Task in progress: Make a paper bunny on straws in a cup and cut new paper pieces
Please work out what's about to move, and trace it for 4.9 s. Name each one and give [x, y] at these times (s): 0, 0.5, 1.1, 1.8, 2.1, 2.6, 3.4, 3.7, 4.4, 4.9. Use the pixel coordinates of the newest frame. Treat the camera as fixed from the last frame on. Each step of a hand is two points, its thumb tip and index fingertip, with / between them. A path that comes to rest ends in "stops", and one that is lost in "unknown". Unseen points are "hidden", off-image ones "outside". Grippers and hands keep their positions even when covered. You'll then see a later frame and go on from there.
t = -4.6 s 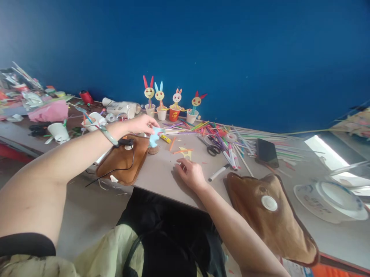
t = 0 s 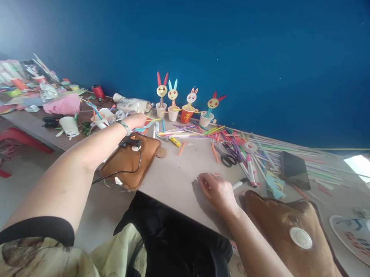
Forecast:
orange paper sheet: hidden hidden [146, 126] [150, 124] [148, 115] [146, 116] hidden hidden hidden hidden
red paper sheet: [145, 123] [149, 121] hidden hidden hidden [133, 123] hidden hidden hidden hidden
left hand: [142, 128]/[142, 126] [144, 133]/[144, 131] [142, 128]/[144, 121] [147, 133]/[143, 130] [142, 125]/[138, 125] [139, 119]/[136, 118] unknown

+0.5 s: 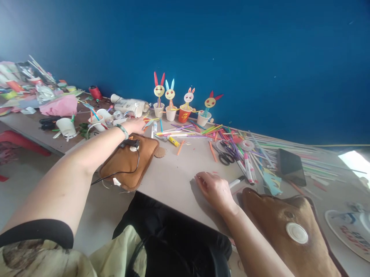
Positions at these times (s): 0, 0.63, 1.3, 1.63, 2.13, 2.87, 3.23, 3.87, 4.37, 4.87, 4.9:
orange paper sheet: hidden [144, 127] [147, 124] [146, 115] [143, 116] hidden hidden hidden hidden hidden hidden
red paper sheet: [147, 121] hidden hidden hidden [130, 123] hidden hidden hidden hidden hidden hidden
left hand: [142, 134]/[142, 131] [140, 128]/[142, 121] [145, 134]/[141, 130] [139, 125]/[136, 125] [137, 120]/[133, 119] unknown

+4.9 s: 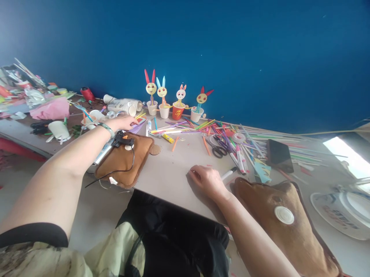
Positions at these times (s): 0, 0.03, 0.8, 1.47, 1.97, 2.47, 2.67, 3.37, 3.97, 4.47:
orange paper sheet: hidden hidden [136, 125] [136, 125] [135, 125] [135, 122] [137, 118] [179, 154] [183, 171] [184, 164]
left hand: [131, 128]/[138, 125] [131, 129]/[138, 125] [129, 126]/[133, 123] [134, 121]/[130, 124] [132, 119]/[128, 121] [135, 119]/[130, 118] [134, 115]/[127, 117] [179, 171]/[176, 176] [187, 216]/[187, 191] [191, 182]/[183, 173]
right hand: [193, 171]/[192, 174] [193, 171]/[192, 174] [192, 172]/[191, 175] [192, 173]/[191, 174] [192, 173]/[191, 174] [192, 172]/[191, 175] [192, 173]/[191, 175] [197, 159]/[193, 168] [200, 166]/[198, 160] [202, 172]/[198, 167]

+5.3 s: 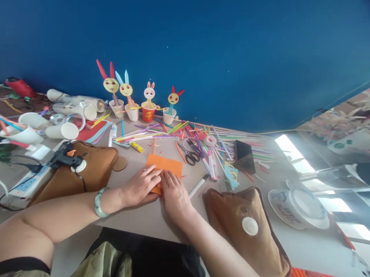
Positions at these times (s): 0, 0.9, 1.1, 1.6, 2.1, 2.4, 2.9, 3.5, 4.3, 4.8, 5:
orange paper sheet: [164, 172] [159, 176] [159, 176] [166, 181] stops
small white tape roll: [211, 141] [211, 141] [211, 141] [211, 141] [199, 133] [162, 155] [157, 166] [159, 166] [159, 165] [159, 163] [168, 152]
left hand: [158, 191]/[162, 177] [162, 201]/[164, 187] [161, 201]/[161, 187] [161, 208]/[160, 189] [162, 210]/[158, 191] [162, 210]/[158, 191] [162, 209]/[159, 190] [162, 206]/[160, 187] [160, 202]/[159, 190] [160, 197]/[158, 191] [160, 198]/[157, 191]
right hand: [163, 189]/[160, 174] [164, 184]/[162, 182] [164, 187]/[162, 184] [207, 142]/[212, 137] [196, 136]/[201, 126] [164, 157]/[166, 144] [158, 171]/[158, 155] [158, 171]/[159, 155] [156, 171]/[158, 156] [157, 167]/[157, 155] [166, 158]/[165, 147]

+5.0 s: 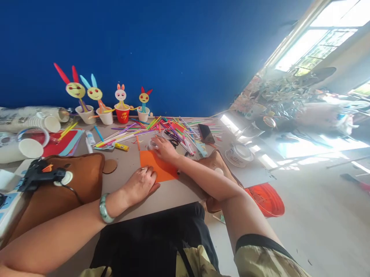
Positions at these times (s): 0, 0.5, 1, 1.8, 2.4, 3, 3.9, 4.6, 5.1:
brown cardboard circle: [109, 165] [109, 165] [109, 165] [109, 165] [110, 166] [146, 158] [147, 158] stops
left hand: [158, 182]/[154, 178] [160, 182]/[154, 178] [160, 181]/[154, 179] [153, 181]/[153, 181] [155, 181]/[155, 179] [159, 183]/[152, 179] [149, 178]/[153, 172] [148, 178]/[152, 172] [146, 185]/[154, 169]
right hand: [153, 149]/[150, 140] [149, 146]/[146, 139] [146, 154]/[142, 151] [150, 161]/[148, 164] [116, 171]/[114, 162] [150, 164]/[148, 155] [152, 164]/[149, 157] [152, 165]/[149, 160] [156, 165]/[151, 156]

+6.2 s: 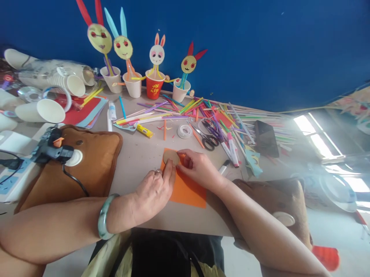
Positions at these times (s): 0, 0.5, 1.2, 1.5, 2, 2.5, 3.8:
right hand: [180, 165]/[177, 156] [180, 165]/[176, 155] [182, 166]/[177, 157] [181, 166]/[175, 152] [226, 174]/[216, 166] [246, 160]/[238, 154] [233, 133]/[231, 132]

